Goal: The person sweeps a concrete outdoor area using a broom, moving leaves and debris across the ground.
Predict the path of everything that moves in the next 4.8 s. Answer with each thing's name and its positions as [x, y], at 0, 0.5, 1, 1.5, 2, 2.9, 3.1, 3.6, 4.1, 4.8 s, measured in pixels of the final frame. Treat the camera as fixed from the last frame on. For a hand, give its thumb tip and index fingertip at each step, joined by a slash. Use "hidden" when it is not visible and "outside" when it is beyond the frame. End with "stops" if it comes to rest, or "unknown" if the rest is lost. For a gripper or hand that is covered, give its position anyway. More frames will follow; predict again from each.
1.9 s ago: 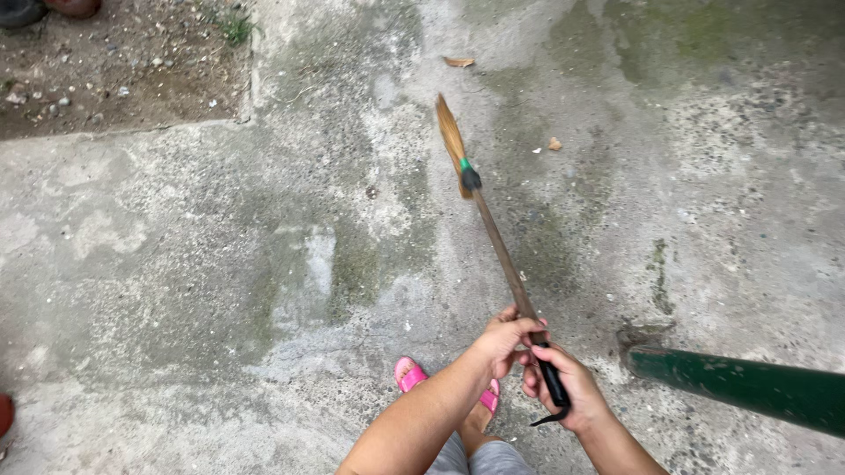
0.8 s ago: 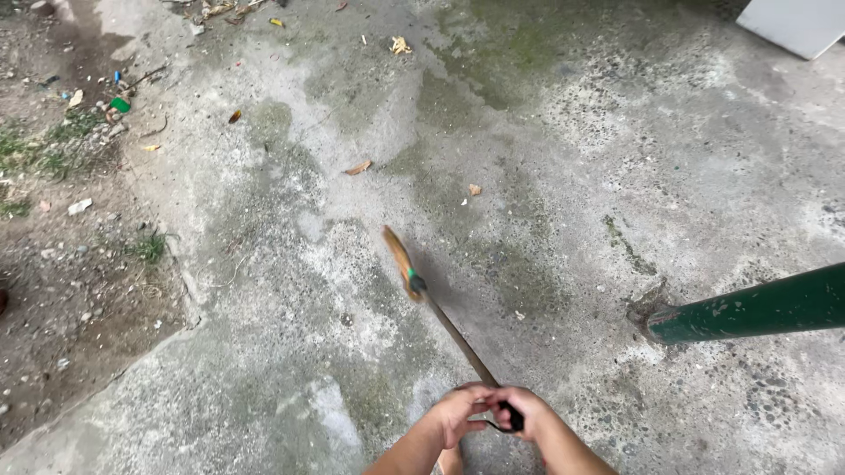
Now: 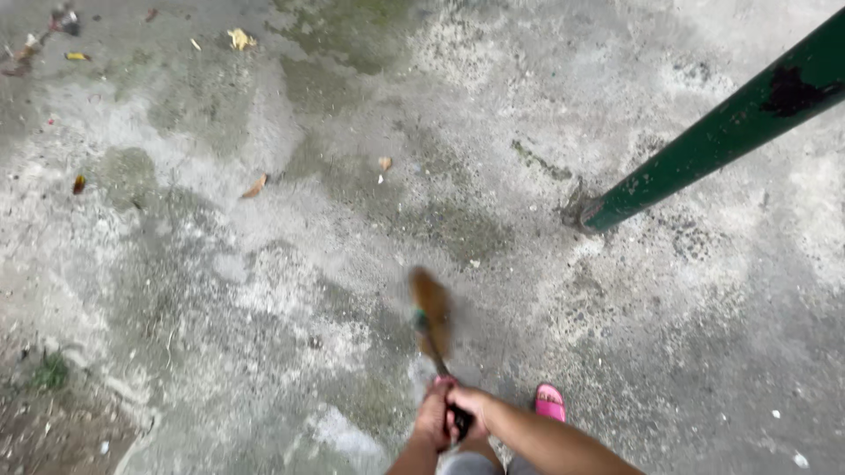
long-handled straw broom: [434, 350] [491, 306] [437, 305] [501, 285] [553, 294] [547, 242] [581, 224] [445, 220] [543, 251] [526, 237]
left hand: [446, 378]/[453, 383] [547, 385]/[540, 380] [459, 351]/[456, 367] [552, 375]/[554, 375] [528, 313]/[529, 318] [611, 301]/[610, 306] [629, 280]/[615, 284] [502, 256]/[490, 257] [568, 324]/[576, 315] [548, 281]/[548, 290]
right hand: [440, 396]/[445, 403] [537, 414]/[535, 405] [449, 366]/[447, 374] [550, 382]/[547, 390] [523, 339]/[524, 342] [616, 313]/[636, 315] [613, 298]/[629, 302] [504, 280]/[514, 279] [541, 301]/[545, 303] [526, 304]/[532, 309]

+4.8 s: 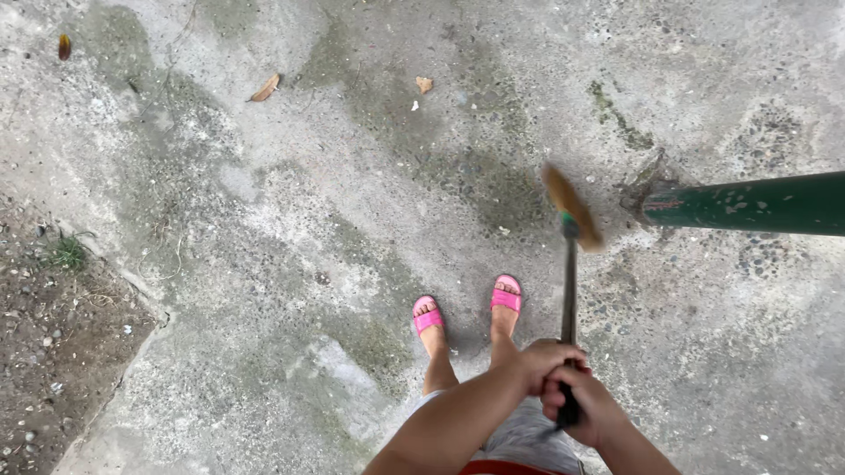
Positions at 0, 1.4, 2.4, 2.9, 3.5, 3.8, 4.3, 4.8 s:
long-handled straw broom: [569, 284] [355, 249] [354, 270] [348, 280] [524, 278] [557, 260] [429, 169] [530, 215]
left hand: [580, 349]/[577, 355] [426, 335]/[422, 329] [413, 366]/[416, 354] [375, 327]/[381, 333] [536, 362]/[534, 372] [530, 296]/[531, 296] [517, 266]/[488, 239] [545, 266]/[548, 276]
right hand: [547, 373]/[552, 383] [421, 376]/[426, 385] [401, 408]/[417, 377] [368, 359]/[374, 360] [520, 371]/[519, 375] [521, 282]/[510, 286] [491, 251]/[483, 258] [528, 276]/[531, 285]

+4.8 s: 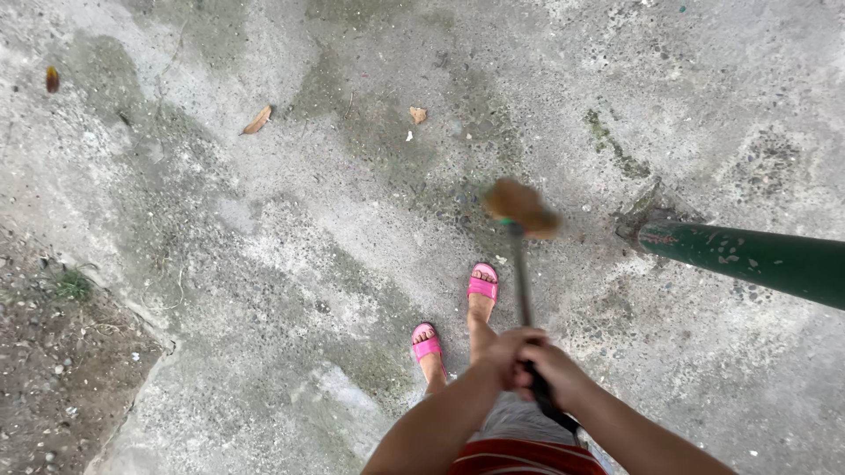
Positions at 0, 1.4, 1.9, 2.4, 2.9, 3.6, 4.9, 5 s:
long-handled straw broom: [522, 284] [546, 279] [426, 259] [466, 284] [555, 256] [424, 180] [518, 122] [559, 126]
small tan leaf piece: [417, 115] [417, 115] [417, 115] [417, 115] [417, 115] [380, 88] [247, 139] [247, 139]
left hand: [537, 334]/[540, 342] [582, 345]/[585, 348] [487, 310]/[485, 311] [500, 322]/[504, 334] [597, 336]/[567, 334] [431, 234]/[435, 247] [559, 210]/[560, 215] [601, 224]/[599, 229]
right hand: [519, 352]/[522, 363] [548, 390]/[553, 372] [480, 355]/[475, 341] [484, 353]/[483, 360] [586, 363]/[577, 359] [416, 247]/[413, 259] [567, 219]/[561, 192] [606, 234]/[600, 205]

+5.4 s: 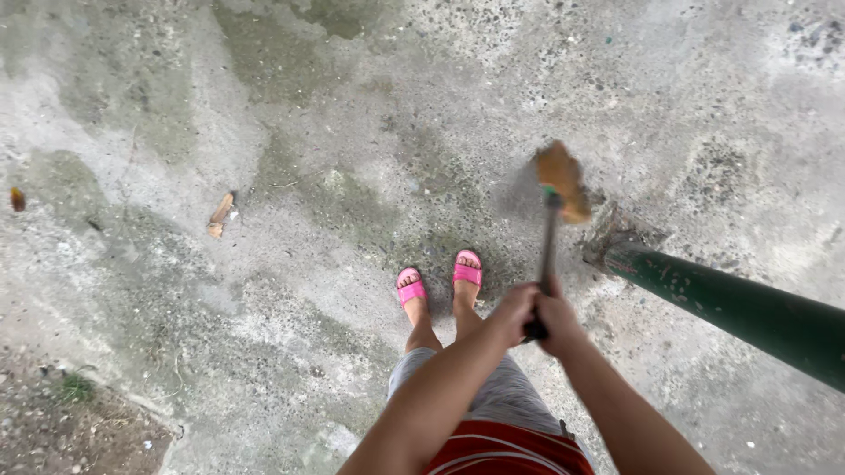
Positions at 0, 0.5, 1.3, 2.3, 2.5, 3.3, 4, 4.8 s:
long-handled straw broom: [548, 244] [353, 235] [266, 218] [233, 218] [353, 181] [242, 134] [386, 98] [510, 45]
left hand: [536, 290]/[542, 296] [452, 282]/[448, 279] [339, 243]/[342, 251] [343, 251]/[348, 251] [441, 268]/[446, 270] [333, 164]/[331, 165] [410, 138]/[420, 153] [532, 104]/[531, 122]
right hand: [529, 296]/[533, 270] [460, 331]/[443, 280] [336, 276]/[325, 257] [348, 285]/[347, 255] [405, 298]/[412, 279] [346, 190]/[339, 182] [413, 170]/[412, 175] [516, 156]/[520, 144]

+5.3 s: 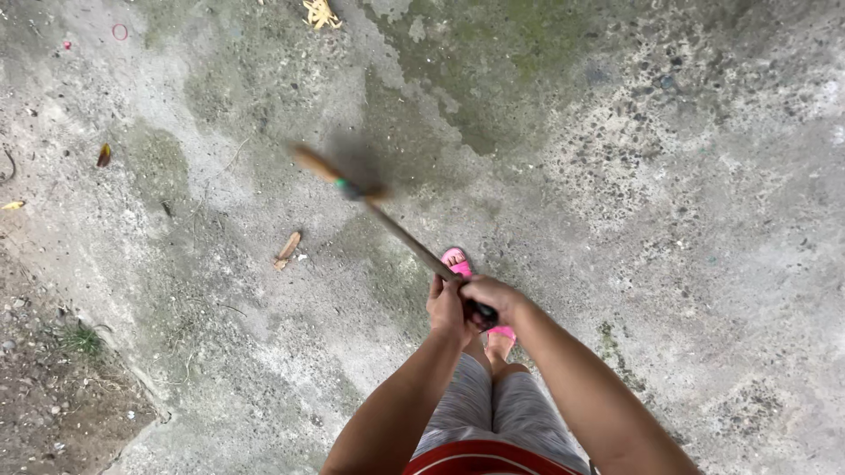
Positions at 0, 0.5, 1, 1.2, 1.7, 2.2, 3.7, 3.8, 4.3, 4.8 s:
long-handled straw broom: [397, 231] [569, 251] [389, 168] [419, 164] [527, 181] [599, 157] [448, 116] [391, 107] [496, 80] [340, 53]
left hand: [457, 279]/[455, 271] [588, 328]/[591, 338] [462, 226]/[470, 221] [505, 243]/[511, 240] [571, 242]/[564, 238] [621, 234]/[614, 230] [452, 168]/[459, 170] [417, 157]/[419, 153] [537, 152]/[541, 151] [394, 95]/[401, 96]
right hand: [460, 297]/[451, 295] [566, 344]/[570, 353] [469, 248]/[473, 250] [513, 269]/[514, 264] [568, 263]/[570, 263] [612, 251]/[614, 256] [447, 191]/[443, 189] [418, 173]/[414, 170] [521, 178]/[537, 190] [398, 132]/[408, 131]

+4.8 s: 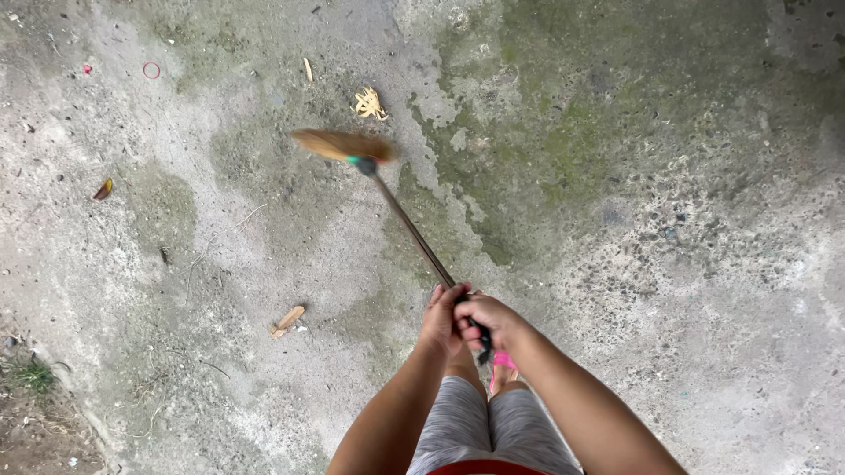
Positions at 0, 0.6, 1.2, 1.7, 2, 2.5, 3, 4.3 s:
long-handled straw broom: [411, 230] [551, 257] [553, 200] [525, 216] [515, 181] [501, 198] [617, 209] [473, 149]
left hand: [458, 286]/[464, 287] [568, 305]/[577, 315] [638, 263]/[631, 264] [554, 249]/[542, 251] [581, 238]/[582, 239] [558, 241]/[554, 245] [658, 258]/[659, 263] [497, 193]/[500, 194]
right hand: [453, 314]/[464, 317] [544, 328]/[554, 337] [640, 304]/[630, 301] [553, 279]/[561, 286] [594, 279]/[595, 275] [561, 273]/[563, 273] [634, 298]/[645, 303] [489, 218]/[493, 225]

